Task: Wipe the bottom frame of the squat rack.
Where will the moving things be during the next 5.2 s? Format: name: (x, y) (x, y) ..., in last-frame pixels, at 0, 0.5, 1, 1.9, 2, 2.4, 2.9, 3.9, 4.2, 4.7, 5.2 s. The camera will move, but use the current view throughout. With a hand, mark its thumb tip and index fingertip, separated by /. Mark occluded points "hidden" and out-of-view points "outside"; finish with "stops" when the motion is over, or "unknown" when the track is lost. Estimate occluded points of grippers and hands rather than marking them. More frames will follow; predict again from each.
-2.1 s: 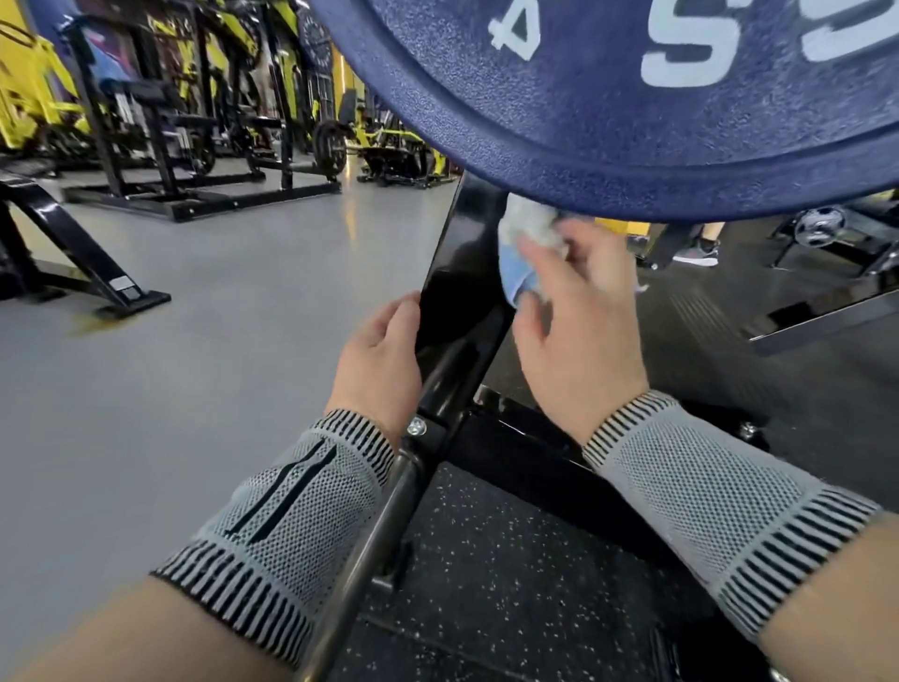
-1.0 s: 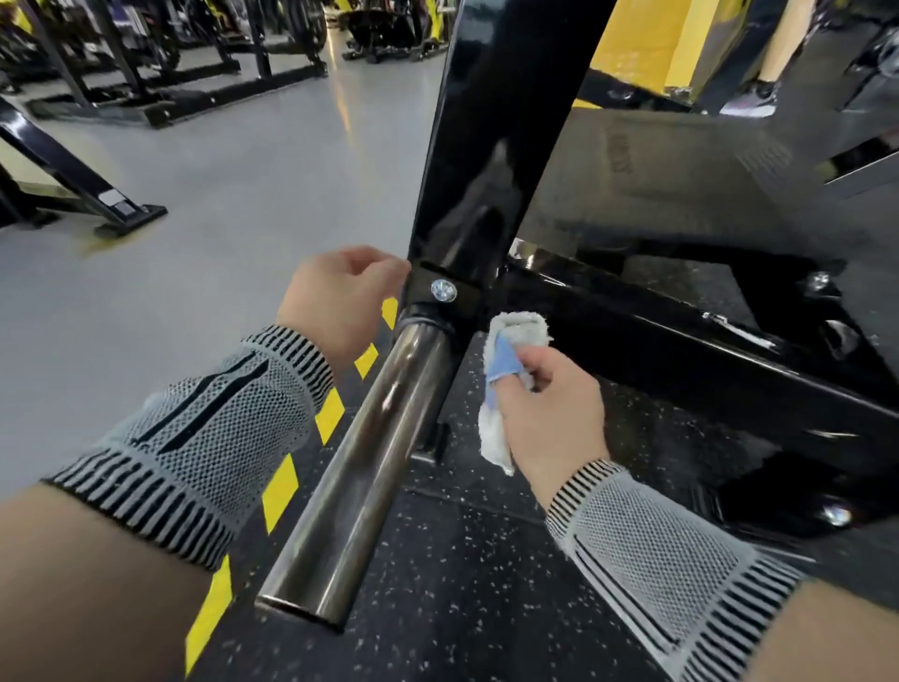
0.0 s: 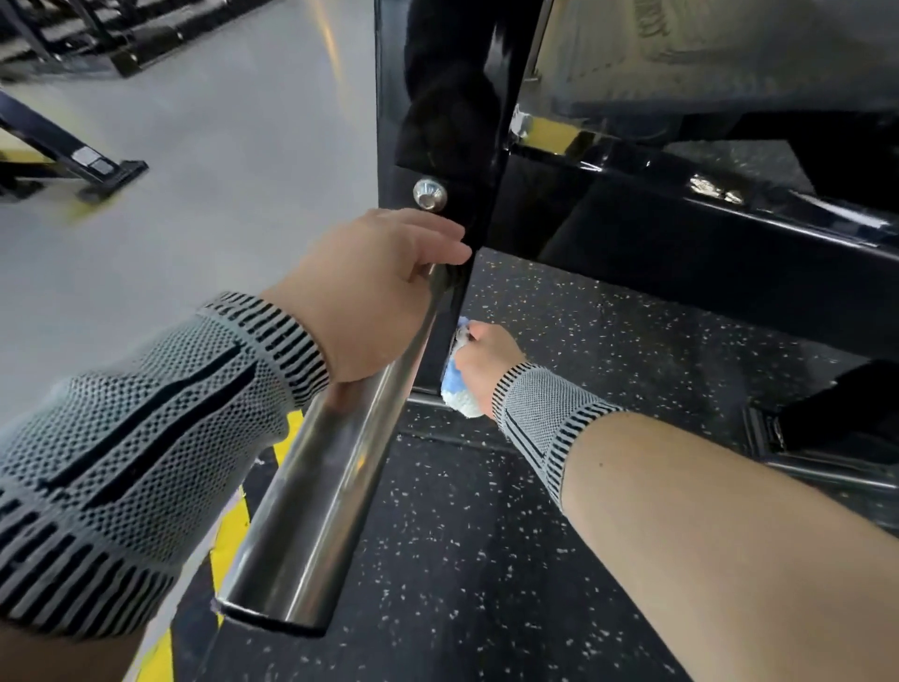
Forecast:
white and blue cleaning cloth: (457, 375) (452, 407) (530, 338) hidden hidden hidden hidden hidden hidden hidden hidden
left hand: (418, 254)/(472, 239) (424, 241)/(466, 226) (496, 257)/(521, 244) unknown
right hand: (474, 348)/(458, 325) (456, 370)/(458, 387) (545, 260)/(511, 242) unknown

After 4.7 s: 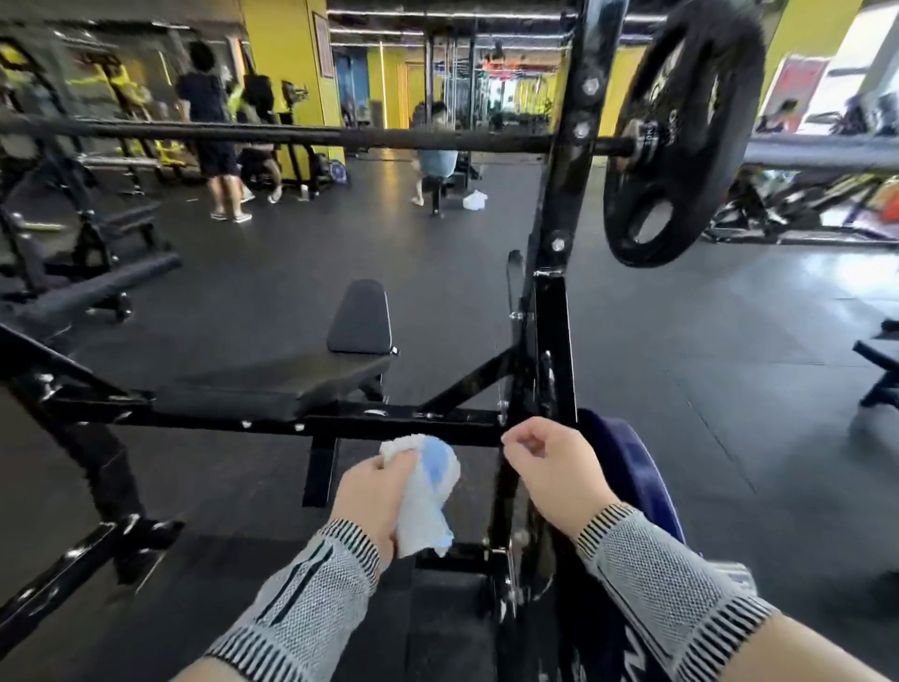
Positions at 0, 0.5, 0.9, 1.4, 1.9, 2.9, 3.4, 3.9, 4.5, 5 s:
white and blue cleaning cloth: (424, 492) (513, 367) (498, 293) (523, 160) (539, 89) (529, 160) (522, 197) (525, 178) (522, 197) (519, 231)
left hand: (420, 451)/(425, 463) (506, 327)/(515, 328) (498, 261)/(511, 281) (542, 154)/(547, 144) (561, 93)/(566, 60) (558, 159)/(553, 134) (559, 202)/(540, 175) (565, 177)/(544, 157) (551, 199)/(541, 177) (537, 233)/(540, 215)
right hand: (506, 444)/(499, 447) (527, 356)/(530, 347) (493, 279)/(496, 285) (587, 104)/(580, 108) outside (537, 69)/(541, 18) (542, 138)/(556, 104) (541, 132)/(555, 79) (542, 141)/(557, 99) (535, 152)/(546, 111)

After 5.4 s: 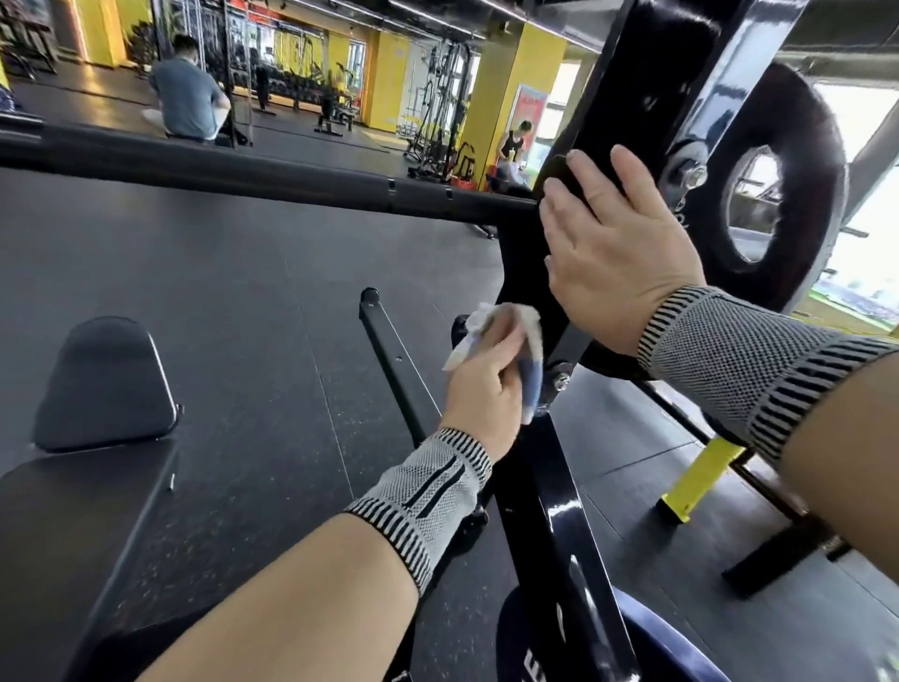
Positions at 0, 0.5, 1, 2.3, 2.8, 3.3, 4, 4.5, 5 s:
white and blue cleaning cloth: (500, 352) (475, 377) (459, 383) (462, 411) (495, 473) (545, 530) (543, 463) (538, 463) (573, 577)
left hand: (507, 362)/(518, 325) (486, 392)/(487, 359) (491, 378)/(496, 382) (504, 417)/(503, 420) (504, 487)/(500, 440) (510, 501)/(536, 462) (493, 511)/(546, 472) (485, 508)/(530, 441) (489, 541)/(537, 466)
right hand: (549, 247)/(557, 185) (546, 251)/(555, 187) (545, 255)/(552, 187) (547, 252)/(556, 187) (549, 270)/(548, 236) (595, 489)/(604, 482) (534, 487)/(551, 434) (523, 488)/(571, 435) (578, 614)/(610, 539)

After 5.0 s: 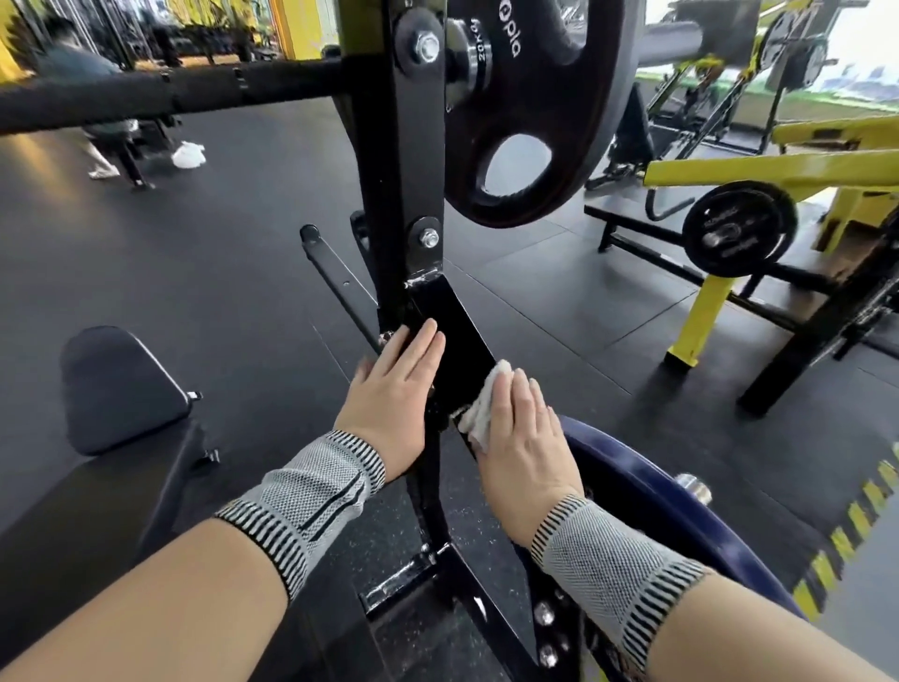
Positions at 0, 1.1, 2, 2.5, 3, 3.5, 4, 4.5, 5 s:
white and blue cleaning cloth: (485, 405) (511, 451) (483, 326) (538, 488) (549, 510) (520, 465) (492, 383) (551, 482) (500, 516)
left hand: (409, 398)/(433, 322) (399, 401)/(434, 322) (409, 394)/(440, 321) (387, 395)/(441, 321) (402, 398)/(454, 329) (399, 397)/(454, 328) (417, 385)/(451, 323) (460, 469)/(513, 416) (471, 467)/(479, 478)
right hand: (491, 432)/(514, 366) (517, 508)/(530, 427) (479, 343)/(487, 317) (486, 514)/(544, 450) (480, 542)/(554, 469) (455, 507)/(518, 430) (431, 428)/(477, 347) (466, 495)/(543, 430) (505, 551)/(506, 497)

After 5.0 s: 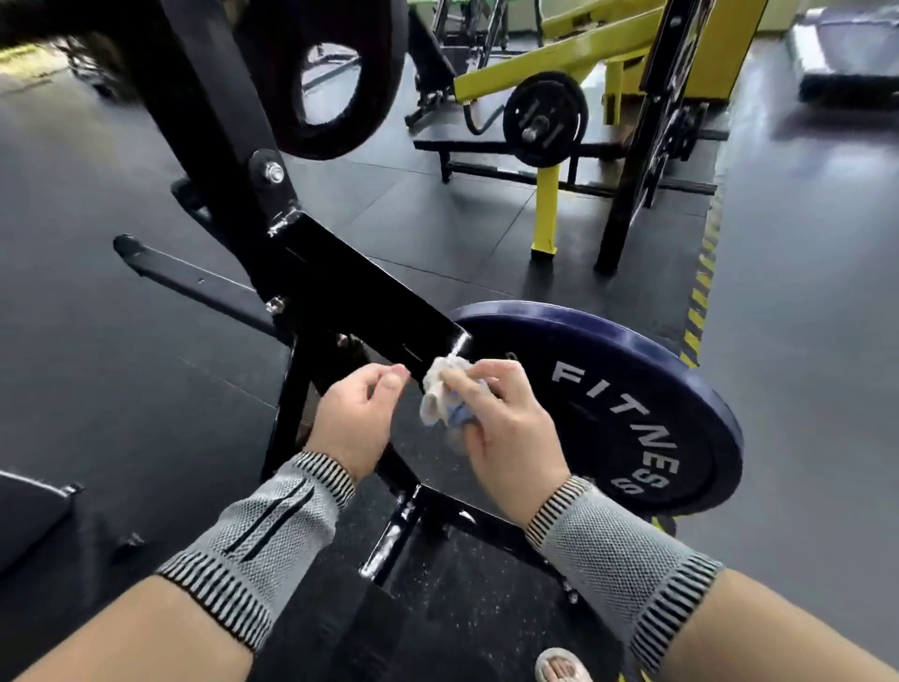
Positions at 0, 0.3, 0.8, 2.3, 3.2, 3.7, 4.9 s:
white and blue cleaning cloth: (449, 395) (320, 377) (384, 355) (316, 298) (402, 368) (530, 437) (566, 463)
left hand: (408, 368)/(420, 378) (294, 351)/(319, 362) (410, 368)/(383, 319) (336, 321)/(301, 279) (431, 379)/(392, 340) (522, 421)/(542, 423) (487, 444)/(529, 390)
right hand: (465, 419)/(448, 378) (382, 384)/(382, 372) (437, 303)/(420, 300) (430, 314)/(425, 317) (459, 309)/(433, 311) (540, 422)/(521, 409) (533, 477)/(554, 445)

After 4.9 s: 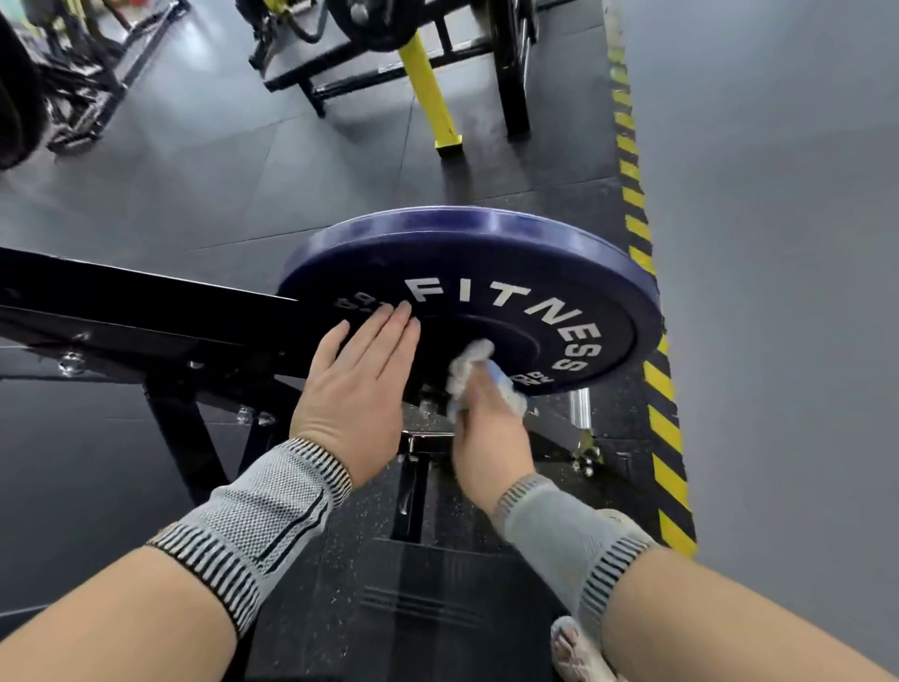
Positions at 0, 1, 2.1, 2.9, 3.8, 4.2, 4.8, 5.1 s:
white and blue cleaning cloth: (482, 380) (467, 367) (440, 378) (450, 391) (477, 413) (483, 406) (540, 425) (507, 411)
left hand: (377, 404)/(398, 326) (381, 399)/(405, 316) (449, 462)/(411, 411) (488, 465)/(446, 429) (519, 460)/(484, 428) (531, 416)/(463, 413) (494, 430)/(469, 415) (508, 455)/(499, 429)
right hand: (449, 412)/(464, 367) (462, 401)/(463, 351) (470, 427)/(436, 400) (486, 427)/(449, 398) (527, 450)/(474, 442) (514, 416)/(476, 418) (560, 440)/(527, 426) (522, 446)/(490, 414)

